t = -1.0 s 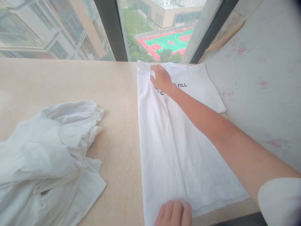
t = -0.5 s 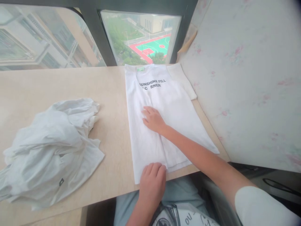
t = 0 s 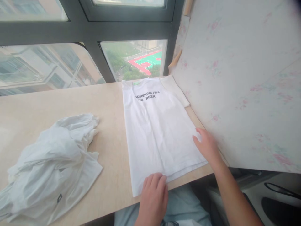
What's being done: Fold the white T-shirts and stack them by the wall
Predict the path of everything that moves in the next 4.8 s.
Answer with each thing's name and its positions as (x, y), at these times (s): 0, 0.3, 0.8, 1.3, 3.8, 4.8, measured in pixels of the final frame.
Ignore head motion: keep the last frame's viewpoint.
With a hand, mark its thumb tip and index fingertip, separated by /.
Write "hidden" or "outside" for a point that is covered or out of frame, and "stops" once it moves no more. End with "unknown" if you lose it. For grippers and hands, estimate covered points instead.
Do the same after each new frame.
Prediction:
white sleeveless shirt with SUNSHINE print: (160, 132) (160, 132) (157, 133) (157, 132) (149, 124) (151, 136)
left hand: (163, 185)/(167, 180) (180, 180)/(185, 174) (191, 151)/(187, 156) (188, 156)/(185, 159) (153, 152)/(157, 149) (132, 161)/(131, 153)
right hand: (193, 136)/(194, 130) (205, 151)/(207, 150) (194, 151)/(191, 151) (173, 95)/(175, 97) (146, 77)/(147, 77) (180, 131)/(181, 128)

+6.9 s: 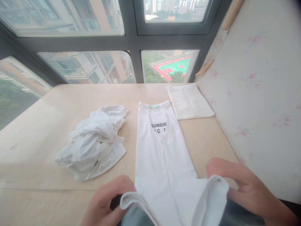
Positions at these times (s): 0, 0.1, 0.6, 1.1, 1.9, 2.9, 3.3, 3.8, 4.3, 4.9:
white sleeveless shirt with SUNSHINE print: (165, 160) (161, 143) (158, 127) (158, 125) (167, 124) (190, 99) (190, 99) (191, 98) (191, 99) (192, 102)
right hand: (214, 184)/(213, 187) (196, 136)/(195, 137) (179, 118)/(179, 116) (180, 140)/(181, 141) (225, 98)/(225, 104) (211, 107)/(212, 109) (211, 114)/(214, 111) (213, 110)/(213, 112) (196, 114)/(194, 110) (204, 123)/(205, 118)

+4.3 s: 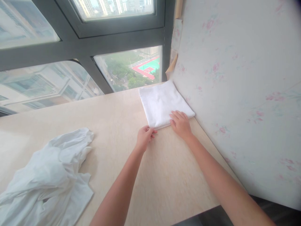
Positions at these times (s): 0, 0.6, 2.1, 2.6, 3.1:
white T-shirt with 1977 print: (49, 180) (49, 180) (19, 212) (89, 178) (88, 179)
left hand: (155, 128)/(155, 129) (148, 154)/(151, 151) outside (128, 171)/(123, 158) (99, 220)/(94, 201)
right hand: (173, 120)/(171, 115) (183, 129)/(184, 122) (183, 146)/(181, 143) stops

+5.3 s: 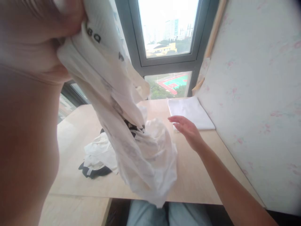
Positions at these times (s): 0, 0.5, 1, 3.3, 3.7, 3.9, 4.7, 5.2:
white T-shirt with 1977 print: hidden (145, 146) (136, 148) hidden (181, 137) (174, 125) (179, 131) (175, 151)
right hand: (175, 124)/(171, 120) (165, 107)/(157, 102) (150, 110)/(143, 111) unknown

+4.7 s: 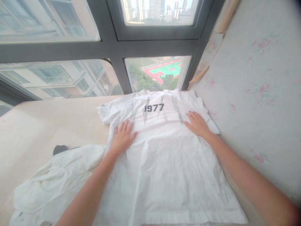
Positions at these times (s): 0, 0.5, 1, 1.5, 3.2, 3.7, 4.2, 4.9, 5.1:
white T-shirt with 1977 print: (162, 151) (160, 155) (164, 153) (164, 151) (166, 154) (163, 150) (163, 155) (163, 162) (163, 163)
left hand: (136, 132)/(133, 123) (110, 188)/(110, 171) (93, 206)/(93, 191) outside/(105, 222) (99, 224)/(109, 212) unknown
right hand: (184, 121)/(186, 114) (209, 152)/(211, 142) (249, 185)/(244, 175) (250, 202)/(237, 188) (264, 194)/(256, 183) outside/(292, 181) unknown

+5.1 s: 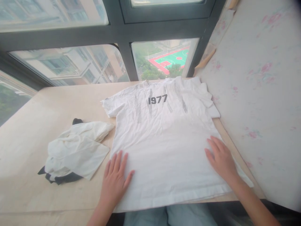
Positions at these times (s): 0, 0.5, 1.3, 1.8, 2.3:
white T-shirt with 1977 print: (165, 138) (166, 137) (161, 131) (159, 134) (148, 131)
left hand: (133, 169)/(129, 153) (145, 124)/(143, 116) (110, 114)/(107, 117) unknown
right hand: (205, 149)/(204, 139) (192, 109)/(191, 104) (175, 85)/(176, 84) (116, 98)/(110, 94) (109, 94)/(108, 94)

